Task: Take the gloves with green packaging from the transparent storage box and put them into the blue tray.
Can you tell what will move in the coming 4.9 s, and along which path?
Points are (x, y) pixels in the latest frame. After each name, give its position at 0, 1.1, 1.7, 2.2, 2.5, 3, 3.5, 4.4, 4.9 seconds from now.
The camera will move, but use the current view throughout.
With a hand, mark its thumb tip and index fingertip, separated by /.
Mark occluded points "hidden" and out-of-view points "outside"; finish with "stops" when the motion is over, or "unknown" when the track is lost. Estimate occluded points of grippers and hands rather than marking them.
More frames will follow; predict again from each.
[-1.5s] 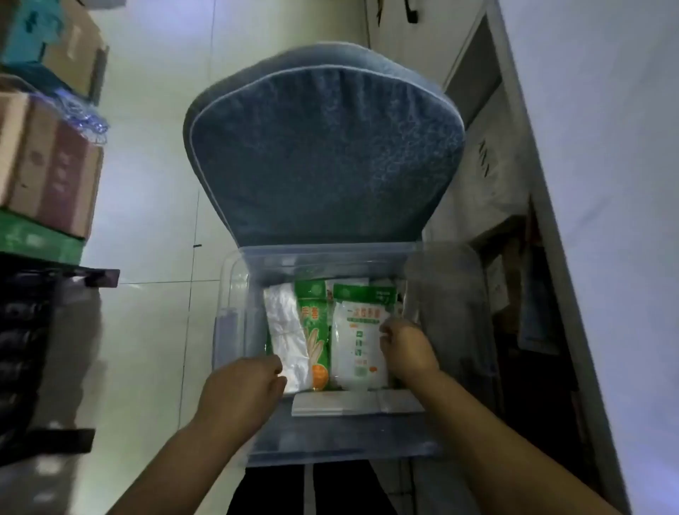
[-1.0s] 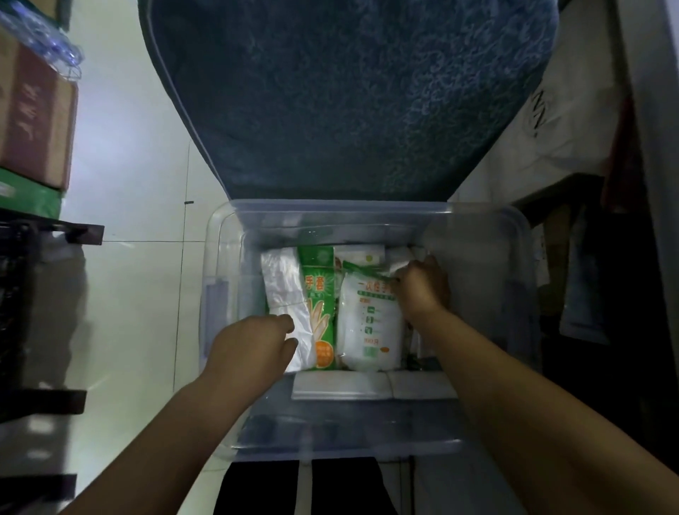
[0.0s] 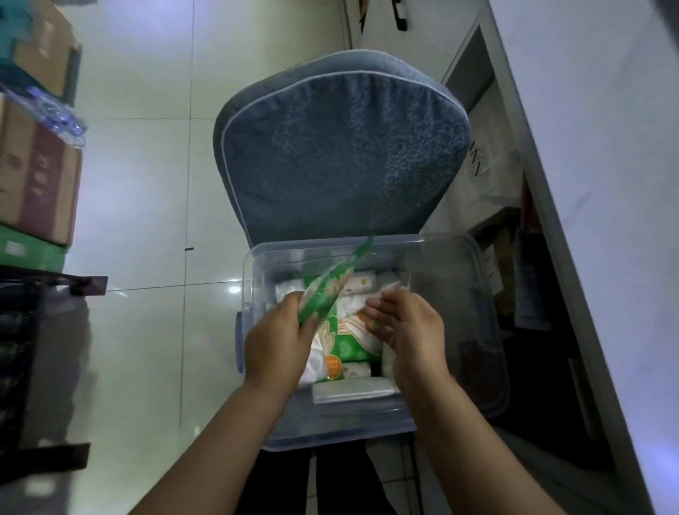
green disposable glove pack: (330, 287) (261, 287) (386, 364) outside hidden hidden hidden hidden outside
green disposable glove pack: (325, 340) (353, 319) (495, 453) outside hidden hidden hidden hidden outside
left hand: (313, 317)/(306, 303) (255, 301)/(244, 294) (394, 367)/(403, 373) outside unknown
right hand: (387, 294)/(377, 297) (368, 322)/(365, 323) (525, 441)/(521, 438) outside unknown

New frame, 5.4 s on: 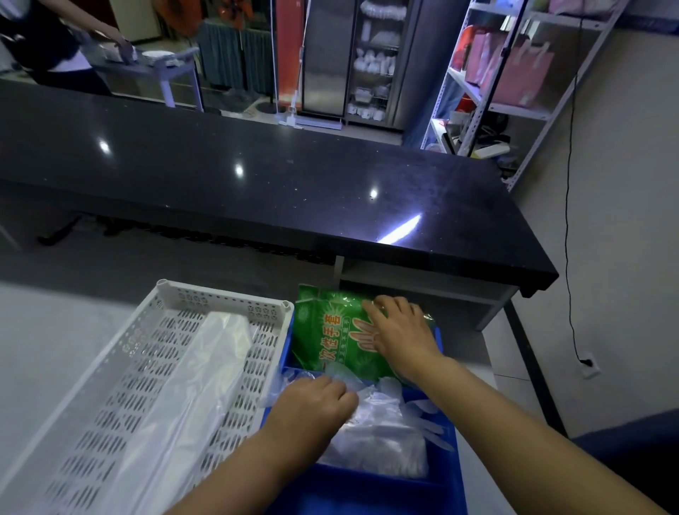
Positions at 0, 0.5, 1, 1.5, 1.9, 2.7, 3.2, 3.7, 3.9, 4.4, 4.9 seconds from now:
loose clear plastic gloves: (366, 401) (364, 373) (386, 316) (362, 364) (372, 360) (348, 361) (349, 358) (362, 365) (363, 368) (363, 367) (368, 373)
left hand: (320, 437)/(334, 427) (323, 398)/(334, 386) (357, 310)/(366, 311) (347, 360)/(339, 325) (336, 395)/(352, 378) (348, 406)/(345, 410) (326, 335)/(326, 328) (342, 367)/(352, 338) (340, 368)/(339, 366) (321, 376)/(332, 367) (311, 386)/(322, 378)
right hand: (376, 336)/(365, 298) (377, 352)/(369, 313) (407, 304)/(410, 315) (392, 371)/(386, 358) (391, 363)/(395, 339) (376, 374)/(376, 341) (381, 363)/(374, 362) (378, 358)/(371, 343) (377, 367)/(380, 371) (385, 361)/(390, 355) (391, 341)/(386, 343)

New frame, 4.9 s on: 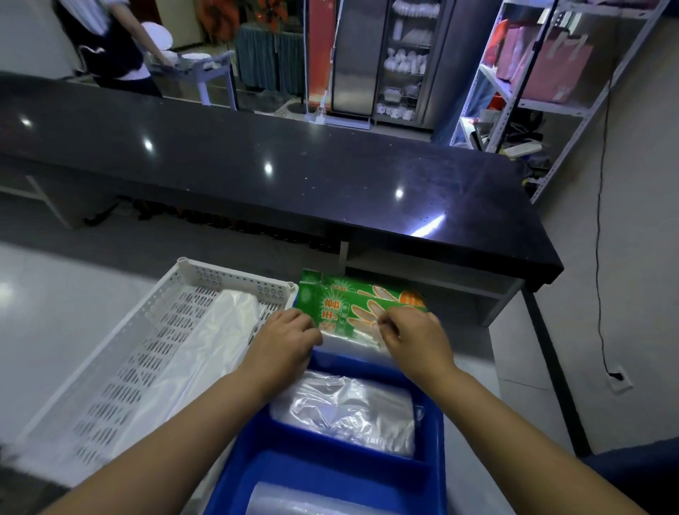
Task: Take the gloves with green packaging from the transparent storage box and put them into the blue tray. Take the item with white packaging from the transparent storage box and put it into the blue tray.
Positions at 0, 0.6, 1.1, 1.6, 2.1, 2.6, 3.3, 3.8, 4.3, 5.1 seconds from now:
folded white plastic bag bundle: hidden hidden (37, 471) (37, 471) (37, 471) (37, 471) (37, 471) (27, 478) (26, 470) outside
left hand: (304, 359)/(315, 352) (86, 468)/(86, 460) outside outside outside outside outside outside outside outside
right hand: (383, 322)/(379, 324) (182, 386)/(191, 391) outside outside outside outside outside outside outside outside

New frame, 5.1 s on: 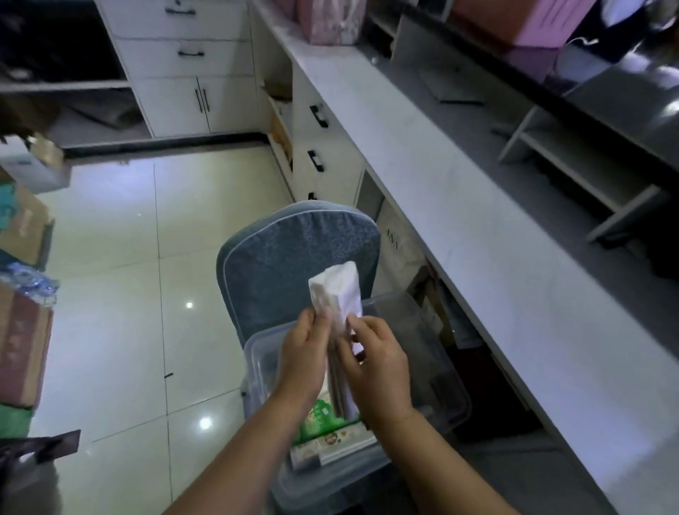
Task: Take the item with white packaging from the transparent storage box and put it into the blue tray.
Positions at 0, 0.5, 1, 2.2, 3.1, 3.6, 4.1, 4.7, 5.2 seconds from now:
folded white plastic bag bundle: (337, 334) (441, 373) outside hidden hidden outside outside outside outside
folded white plastic bag bundle: (346, 342) (423, 366) outside outside outside outside outside outside outside
left hand: (330, 306)/(339, 317) (428, 328)/(420, 332) outside outside outside outside outside outside outside
right hand: (339, 337)/(341, 320) (435, 374)/(456, 330) outside outside unknown

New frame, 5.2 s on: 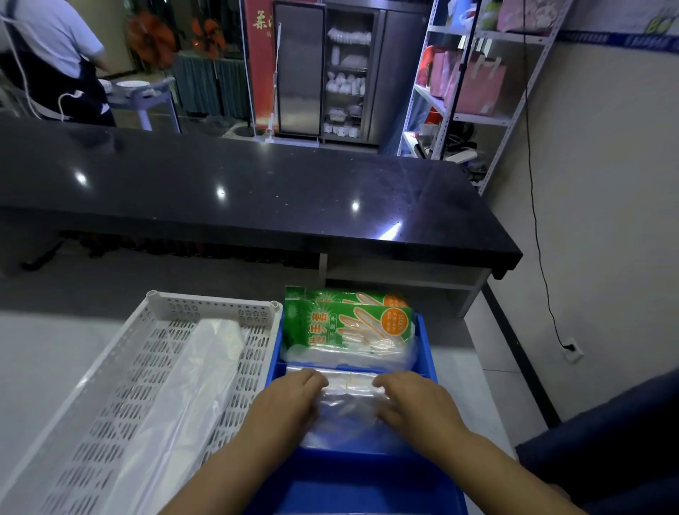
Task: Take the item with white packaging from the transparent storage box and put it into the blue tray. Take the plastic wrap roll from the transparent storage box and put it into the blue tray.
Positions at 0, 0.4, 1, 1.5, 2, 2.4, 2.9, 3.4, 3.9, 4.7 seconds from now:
folded white plastic bag bundle: (350, 384) (347, 385) (345, 384) (339, 390) (332, 396) stops
left hand: (316, 407)/(327, 384) (289, 451)/(306, 420) (294, 412)/(301, 403) (228, 426)/(214, 426) outside unknown
right hand: (375, 404)/(371, 384) (372, 407)/(366, 383) (387, 435)/(385, 407) (279, 410)/(289, 408) outside outside outside outside outside outside

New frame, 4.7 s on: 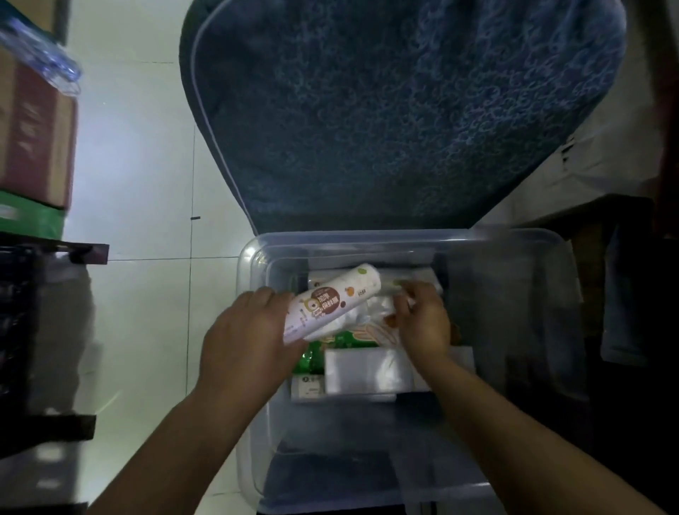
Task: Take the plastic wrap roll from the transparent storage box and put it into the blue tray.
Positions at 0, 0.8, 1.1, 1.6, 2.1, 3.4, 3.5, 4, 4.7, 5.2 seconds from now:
plastic wrap roll with printed label: (324, 305) (293, 300) (372, 335) hidden hidden hidden hidden hidden hidden hidden
plastic wrap roll with printed label: (384, 284) (383, 311) (452, 349) outside hidden outside stops
left hand: (310, 353)/(293, 308) (251, 368)/(240, 307) (308, 408)/(308, 319) unknown
right hand: (399, 294)/(397, 288) (405, 337)/(417, 320) (487, 428)/(509, 400) unknown

